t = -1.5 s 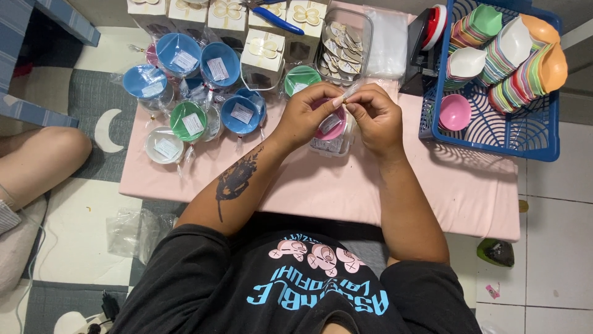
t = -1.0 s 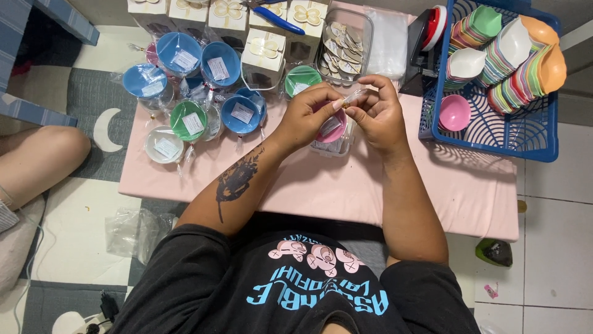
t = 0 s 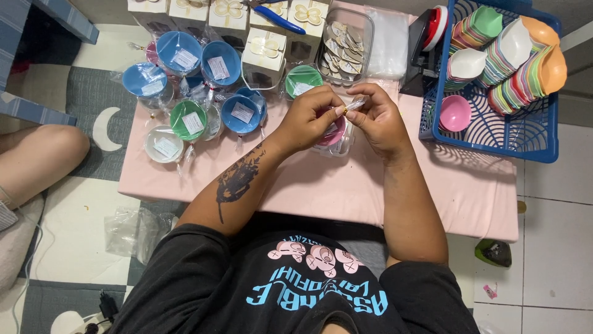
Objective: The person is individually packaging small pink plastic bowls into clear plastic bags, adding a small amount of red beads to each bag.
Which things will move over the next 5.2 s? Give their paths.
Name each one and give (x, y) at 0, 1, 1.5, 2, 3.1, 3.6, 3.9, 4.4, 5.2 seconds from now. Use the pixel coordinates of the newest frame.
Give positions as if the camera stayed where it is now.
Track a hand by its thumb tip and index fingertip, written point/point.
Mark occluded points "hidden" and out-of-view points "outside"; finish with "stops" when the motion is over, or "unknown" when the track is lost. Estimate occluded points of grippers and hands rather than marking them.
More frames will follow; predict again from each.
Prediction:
left hand: (342, 107)/(342, 114) (341, 107)/(341, 113) (343, 101)/(346, 106) (345, 104)/(347, 100) (344, 106)/(353, 99) (345, 103)/(352, 98) (345, 105)/(352, 99) stops
right hand: (344, 111)/(351, 87) (344, 113)/(349, 98) (347, 104)/(350, 98) (347, 105)/(352, 96) (351, 101)/(355, 100) (352, 99)/(358, 99) (352, 100)/(358, 101) (352, 106)/(363, 95) (357, 103)/(367, 82)

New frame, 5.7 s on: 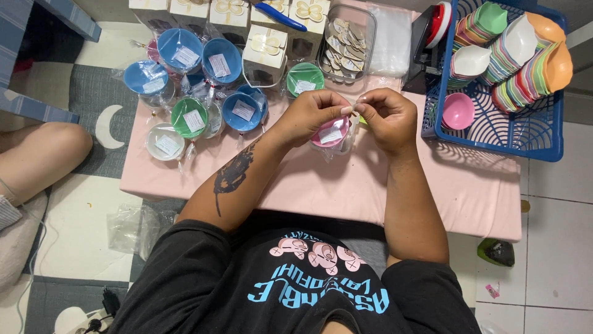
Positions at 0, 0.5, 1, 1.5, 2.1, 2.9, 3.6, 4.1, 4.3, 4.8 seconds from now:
pink bowl in clear plastic bag: (330, 128) (332, 127) (332, 125) (332, 124) (332, 122) (331, 115) (335, 115) (332, 125) (333, 123) (335, 121)
left hand: (351, 114)/(350, 111) (353, 108)/(353, 103) (346, 101)/(347, 96) (348, 98)/(348, 96) (345, 97)/(348, 94) (345, 100)/(348, 98) (346, 102)/(348, 97) (343, 101)/(345, 98) (345, 101)/(347, 96) (344, 104)/(351, 98)
right hand: (355, 103)/(362, 97) (359, 97)/(363, 86) (350, 102)/(365, 75) (353, 100)/(369, 75) (349, 97)/(366, 77) (352, 102)/(356, 98) (353, 102)/(357, 101) (349, 107)/(357, 105) stops

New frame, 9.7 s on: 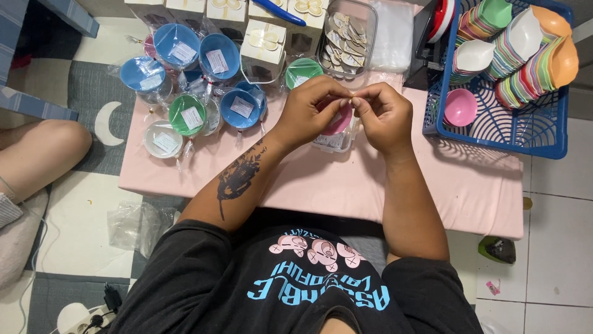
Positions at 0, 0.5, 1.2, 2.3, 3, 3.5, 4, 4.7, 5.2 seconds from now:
pink bowl in clear plastic bag: (335, 117) (332, 121) (347, 99) (364, 70) (328, 71) (306, 110) (296, 119) (290, 116) hidden
left hand: (343, 99)/(351, 93) (346, 105)/(348, 97) (335, 85)/(344, 72) (345, 103)/(337, 57) (329, 74)/(317, 57) (306, 113)/(290, 89) (297, 108)/(281, 109) (289, 120)/(287, 121) (324, 92)/(317, 90)
right hand: (354, 97)/(355, 96) (350, 99)/(350, 95) (377, 92)/(379, 90) (383, 95)/(385, 97) outside unknown

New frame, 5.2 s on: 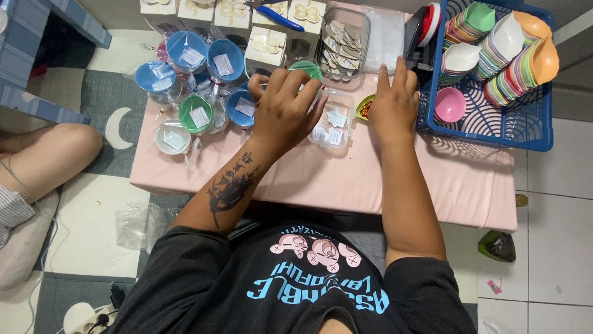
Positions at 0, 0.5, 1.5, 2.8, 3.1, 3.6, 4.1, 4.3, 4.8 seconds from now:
empty clear plastic bag: (385, 43) (386, 40) (387, 48) (336, 84) (330, 84) (311, 70) (301, 65) stops
left hand: (319, 94)/(312, 92) (326, 86)/(326, 87) (330, 91)/(330, 80) (316, 77)/(319, 69) (313, 76)/(316, 63) (309, 84)/(308, 41) (309, 79)/(305, 39) (309, 71)/(300, 38) (315, 74)/(301, 41)
right hand: (387, 102)/(384, 69) (382, 84)/(385, 54) (409, 59)/(407, 53) (355, 89)/(348, 71) (363, 88)/(343, 73) (325, 107)/(315, 89) (311, 130)/(310, 93) (323, 129)/(319, 88) (468, 88)/(478, 78)

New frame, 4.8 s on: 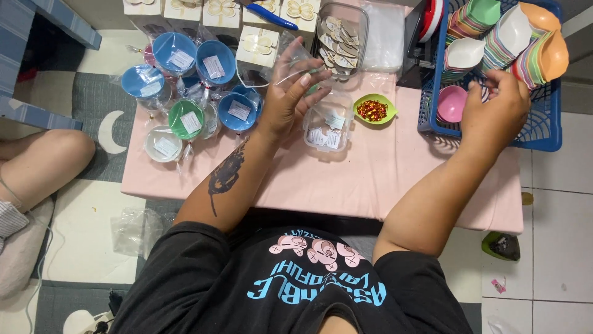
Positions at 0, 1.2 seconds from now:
right hand: (473, 85)/(484, 75) (470, 99)/(472, 98)

